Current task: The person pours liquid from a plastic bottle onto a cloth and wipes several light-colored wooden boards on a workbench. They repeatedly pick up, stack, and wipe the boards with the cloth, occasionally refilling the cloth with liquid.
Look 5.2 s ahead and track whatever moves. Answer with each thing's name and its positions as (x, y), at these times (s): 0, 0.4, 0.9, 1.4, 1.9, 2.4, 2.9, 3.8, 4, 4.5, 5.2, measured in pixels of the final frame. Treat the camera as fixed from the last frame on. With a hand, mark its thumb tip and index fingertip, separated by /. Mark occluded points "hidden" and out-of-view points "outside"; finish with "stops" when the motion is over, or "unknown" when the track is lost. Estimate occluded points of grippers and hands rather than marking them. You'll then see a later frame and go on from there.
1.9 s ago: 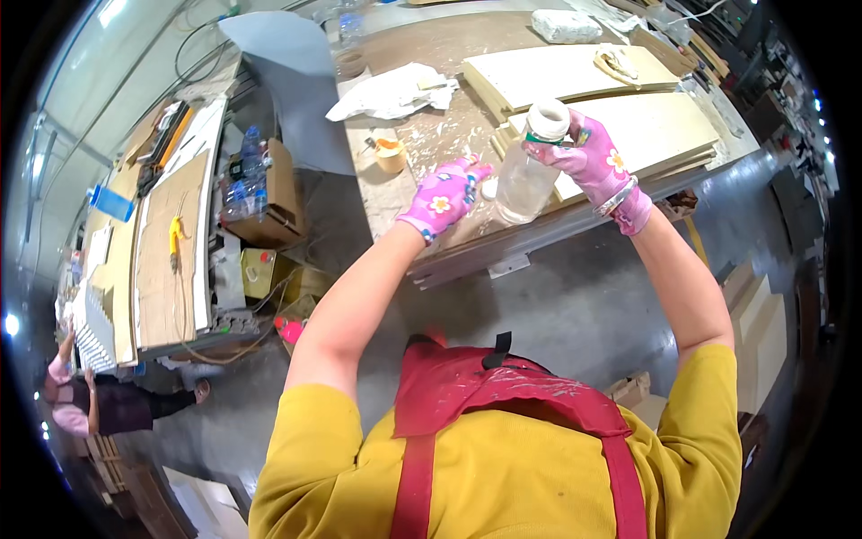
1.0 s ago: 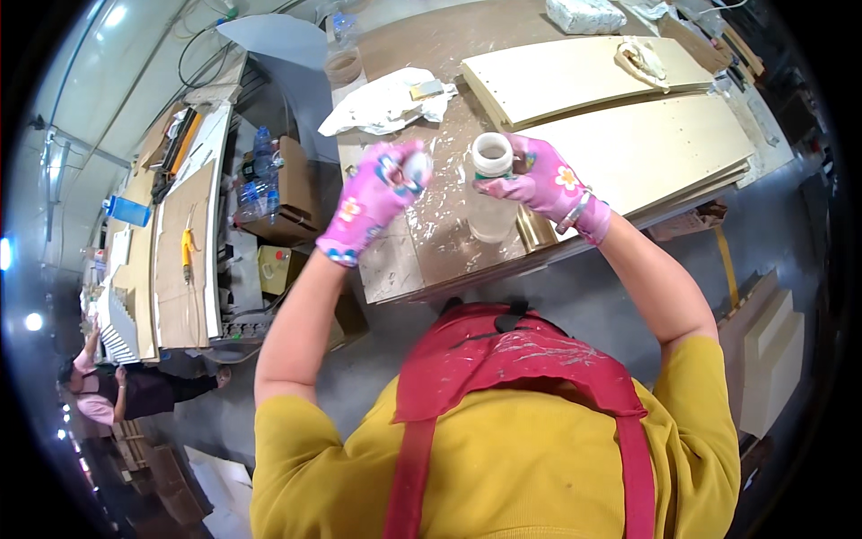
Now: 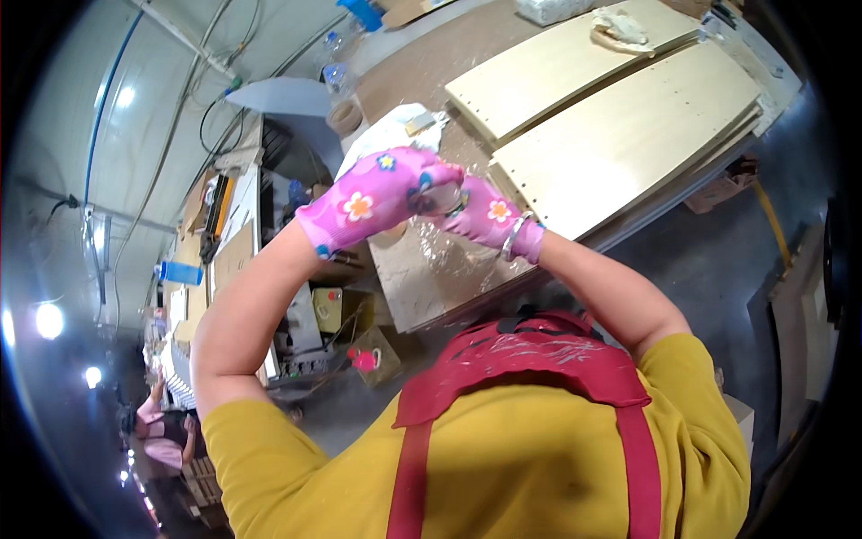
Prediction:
clear plastic bottle with green label: (450, 206) (433, 210) (435, 210) (436, 210) (437, 211) (438, 207) (439, 203) hidden (781, 68) (728, 31) (724, 29)
white bottle cap: (438, 197) (432, 197) (445, 189) (433, 198) (437, 197) (440, 188) (443, 179) hidden hidden (734, 5) (728, 6)
left hand: (432, 205)/(457, 173) (424, 215)/(442, 173) (437, 211)/(458, 178) (426, 210)/(445, 178) (429, 214)/(439, 176) (452, 199)/(435, 191) (357, 150)/(342, 116) (532, 135)/(522, 127) (506, 138)/(499, 131) (564, 107)/(542, 99) (616, 53)/(601, 33)

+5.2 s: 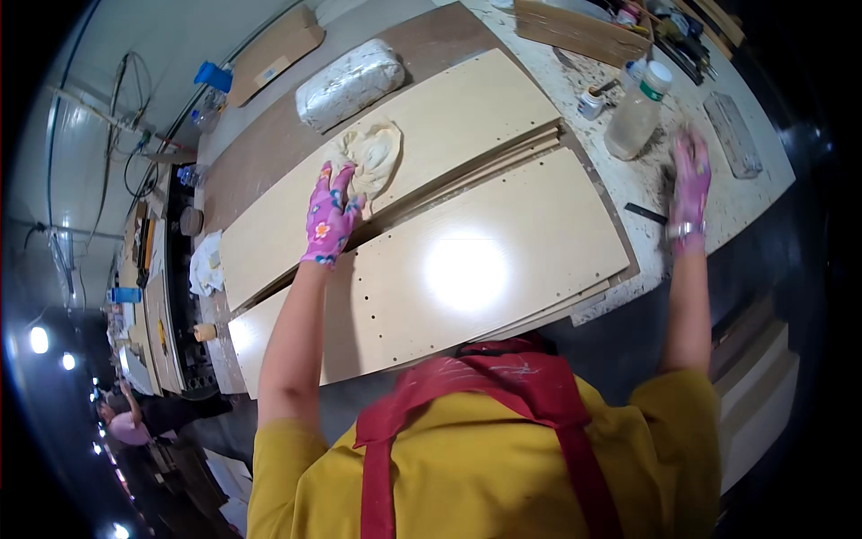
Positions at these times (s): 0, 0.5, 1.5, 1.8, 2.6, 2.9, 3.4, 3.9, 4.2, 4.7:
stained cream cloth: (368, 159) (437, 121) (474, 54) (482, 64) (312, 240) (474, 86) (349, 206) (323, 232) (231, 232) (285, 188)
left hand: (362, 196)/(349, 167) (393, 201)/(373, 157) (296, 230)/(278, 210) (300, 223)/(282, 203) (281, 235)/(270, 215) (282, 222)/(272, 213) (348, 199)/(336, 172) (317, 225)/(308, 201) (236, 223)/(233, 213) (267, 186)/(249, 165)
right hand: (675, 138)/(688, 123) (447, 135)/(432, 105) (479, 68)/(470, 54) (483, 64)/(480, 49) (318, 260)/(300, 241) (458, 97)/(459, 72) (442, 124)/(445, 98) (453, 119)/(452, 95) (449, 119)/(452, 96) (427, 114)/(436, 85)

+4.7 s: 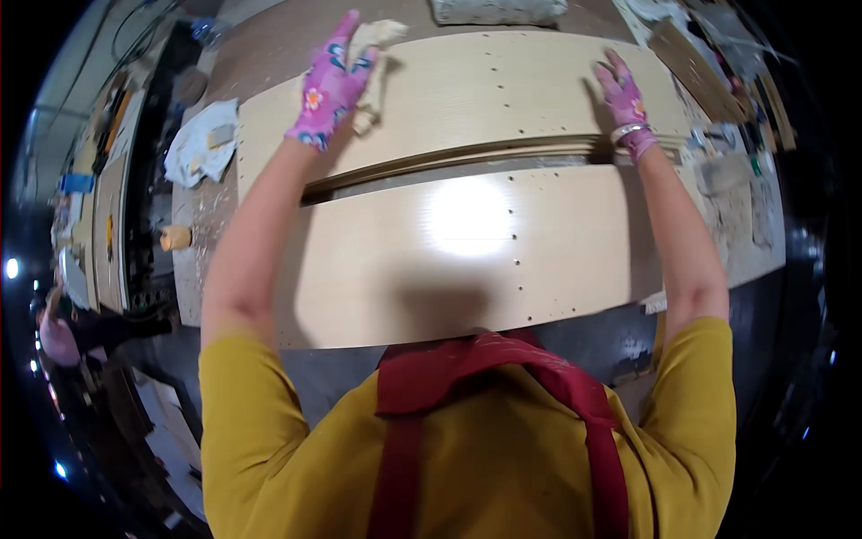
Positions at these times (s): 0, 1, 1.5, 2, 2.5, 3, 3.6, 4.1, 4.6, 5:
stained cream cloth: (369, 67) (626, 99) stops
stack of light wooden boards: (465, 253) (486, 244) (470, 232) (461, 279) (461, 273) (485, 278) (477, 275) (485, 244) (459, 267) (432, 251)
left hand: (375, 49)/(355, 15) (228, 250)/(241, 246) (222, 233)/(243, 234) (224, 229)/(240, 239) (221, 223)/(242, 231) (276, 174)/(273, 141) (465, 254)/(463, 222) (427, 298)/(433, 183) (448, 322)/(445, 225) (132, 327)/(162, 284)
right hand: (593, 72)/(604, 50) (706, 196)/(694, 200) (684, 215)/(664, 220) (678, 289)/(667, 282) (691, 282)/(666, 282) (717, 301)/(694, 293) (696, 298)/(679, 286) (665, 253)/(668, 232) (731, 225)/(717, 201) (731, 218)/(725, 193)

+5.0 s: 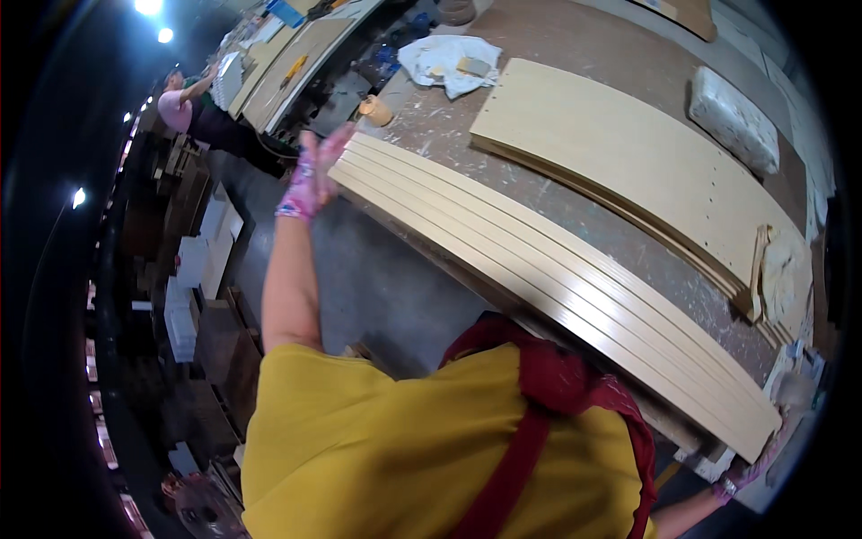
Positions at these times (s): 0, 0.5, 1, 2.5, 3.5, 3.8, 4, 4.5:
stack of light wooden boards: (572, 283) (562, 249) (577, 262) (678, 337) (684, 371) (694, 383) (686, 378) (693, 386)
left hand: (304, 131)/(354, 126) (368, 109)/(407, 114) (385, 84)/(432, 93) (696, 379)/(755, 294) (669, 380)/(739, 341) (678, 407)/(747, 350) (670, 406)/(734, 335) (674, 416)/(740, 349)
right hand: (773, 433)/(783, 412) (758, 439)/(776, 433) (757, 469)/(768, 456) (750, 476)/(769, 438) (725, 456)/(741, 450) (723, 456)/(737, 449) (724, 457)/(735, 449) (697, 448)/(706, 440)

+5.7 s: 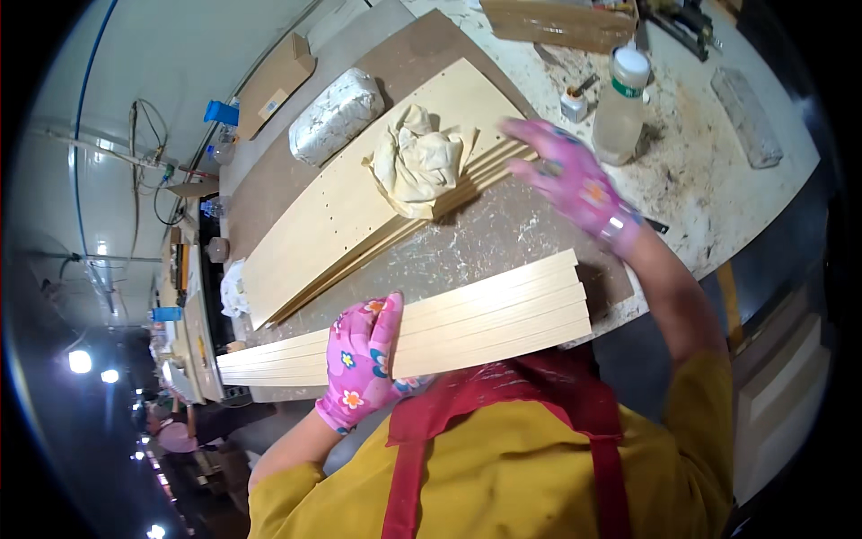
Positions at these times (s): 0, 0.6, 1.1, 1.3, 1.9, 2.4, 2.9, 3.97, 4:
clear plastic bottle with green label: (620, 117) (620, 117) (620, 117) (620, 117) (617, 103) (634, 129) (725, 260) (744, 208) (742, 206)
white bottle cap: (630, 66) (630, 66) (630, 66) (630, 66) (613, 58) (666, 68) (702, 181) (692, 174) (690, 171)
stained cream cloth: (418, 162) (560, 129) (670, 187) (670, 182) (682, 193) stops
stack of light wooden boards: (431, 334) (428, 339) (449, 327) (444, 325) (439, 328) (429, 329) (448, 329) (464, 316) (463, 315)
right hand: (512, 170)/(505, 122) (641, 112)/(623, 93) (710, 178)/(729, 151) (653, 206)/(668, 171) (590, 134)/(627, 99) (616, 134)/(640, 110) (715, 258)/(730, 226) (742, 215)/(738, 184) (742, 213)/(738, 182)

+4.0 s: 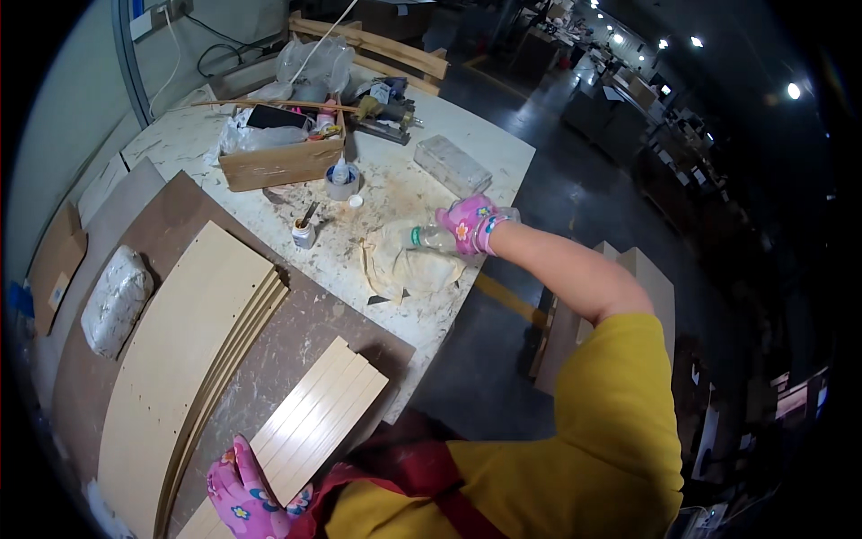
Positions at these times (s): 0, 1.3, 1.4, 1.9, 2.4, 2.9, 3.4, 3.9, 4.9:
clear plastic bottle with green label: (458, 234) (458, 287) (458, 285) (433, 180) hidden hidden hidden hidden hidden
white bottle cap: (405, 239) (420, 267) (421, 261) (430, 115) hidden hidden hidden hidden hidden
stained cream cloth: (408, 261) (408, 261) (408, 261) (408, 261) (408, 261) (420, 280) (392, 354) (381, 355) (376, 349)
stack of light wooden boards: (296, 435) (286, 447) (284, 448) (287, 447) (297, 454) (290, 451) (287, 444) (279, 452) (296, 464)
left hand: (304, 486)/(234, 442) (302, 488)/(231, 448) (304, 493)/(229, 453) (304, 497)/(229, 457) (297, 498)/(226, 457) (285, 505)/(211, 462) (291, 508)/(214, 458) (295, 509)/(215, 460) (285, 511)/(212, 471)
right hand: (465, 239)/(452, 220) (461, 303)/(459, 270) (456, 307)/(459, 270) (417, 186)/(438, 157) (388, 191)/(402, 165) (408, 295)/(408, 268) (383, 385)/(367, 360) (378, 389)/(362, 366) (384, 392)/(369, 370)

